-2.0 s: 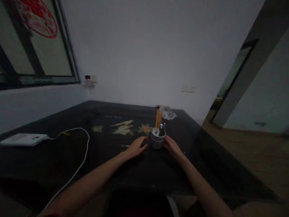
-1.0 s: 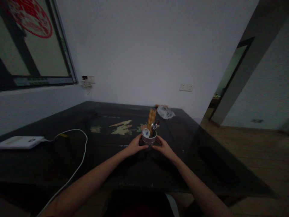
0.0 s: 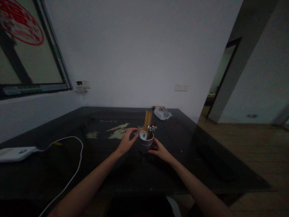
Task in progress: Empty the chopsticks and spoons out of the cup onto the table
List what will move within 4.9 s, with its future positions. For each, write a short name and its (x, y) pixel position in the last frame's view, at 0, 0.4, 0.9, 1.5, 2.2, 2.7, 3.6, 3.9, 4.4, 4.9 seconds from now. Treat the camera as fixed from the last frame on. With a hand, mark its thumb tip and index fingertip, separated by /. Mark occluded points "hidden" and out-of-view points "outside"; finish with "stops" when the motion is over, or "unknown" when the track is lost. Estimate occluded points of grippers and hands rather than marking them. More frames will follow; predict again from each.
white soup spoon: (143, 136) (144, 135) (143, 136) (143, 134) (116, 131) (118, 138) stops
left hand: (138, 135)/(139, 131) (144, 132)/(143, 131) (144, 133)/(143, 134) (144, 128)/(142, 129) (118, 127)/(117, 128) (119, 134)/(120, 134) (117, 136)/(117, 135) (117, 136)/(117, 135) (116, 135)/(116, 134) (125, 127)/(125, 125)

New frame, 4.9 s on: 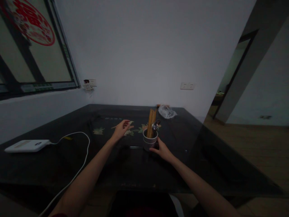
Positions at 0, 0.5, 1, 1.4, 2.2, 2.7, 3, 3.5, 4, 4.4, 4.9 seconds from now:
bunch of wooden chopsticks: (150, 124) (150, 124) (149, 124) (147, 120) (123, 135) (124, 136) (122, 139) (121, 141) stops
left hand: (129, 125)/(130, 122) (150, 128)/(151, 125) (149, 127)/(149, 128) (149, 122)/(148, 123) (127, 130)/(126, 132) (131, 133)/(127, 133) (124, 129)/(122, 129) (121, 133)/(119, 132) (122, 134)/(121, 134) (121, 134)/(120, 134) (118, 132)/(117, 131)

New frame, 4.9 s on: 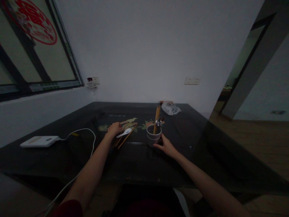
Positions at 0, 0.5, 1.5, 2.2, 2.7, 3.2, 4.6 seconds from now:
bunch of chopsticks and metal spoons: (158, 122) (158, 122) (156, 123) (154, 122) (155, 122) (136, 108) (117, 129)
left hand: (122, 128)/(121, 128) (152, 124)/(152, 123) (159, 126)/(157, 126) (158, 129)/(157, 127) (157, 127)/(158, 125) (142, 104)/(142, 108) (118, 130)/(117, 128)

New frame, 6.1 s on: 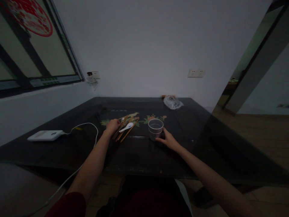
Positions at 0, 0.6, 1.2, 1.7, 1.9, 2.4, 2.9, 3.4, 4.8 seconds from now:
gray cup: (155, 130) (155, 130) (156, 130) (156, 129) (156, 129) (156, 130) (156, 130) (156, 129) (107, 118)
bunch of chopsticks and metal spoons: (119, 125) (119, 125) (119, 126) (119, 126) (119, 125) (120, 126) (116, 130) stops
left hand: (121, 124)/(120, 125) (118, 123)/(117, 124) (119, 123)/(117, 124) (118, 124)/(117, 125) (119, 125)/(118, 126) (120, 126)/(119, 126) (120, 124)/(118, 123) (152, 138)/(154, 126) (111, 123)/(107, 118)

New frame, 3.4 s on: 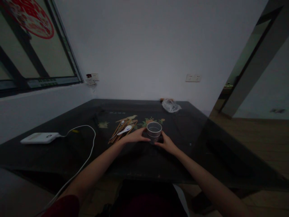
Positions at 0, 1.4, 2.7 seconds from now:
gray cup: (154, 133) (105, 121) (107, 123)
left hand: (150, 141)/(153, 129) (109, 126)/(105, 120) (110, 128)/(106, 120)

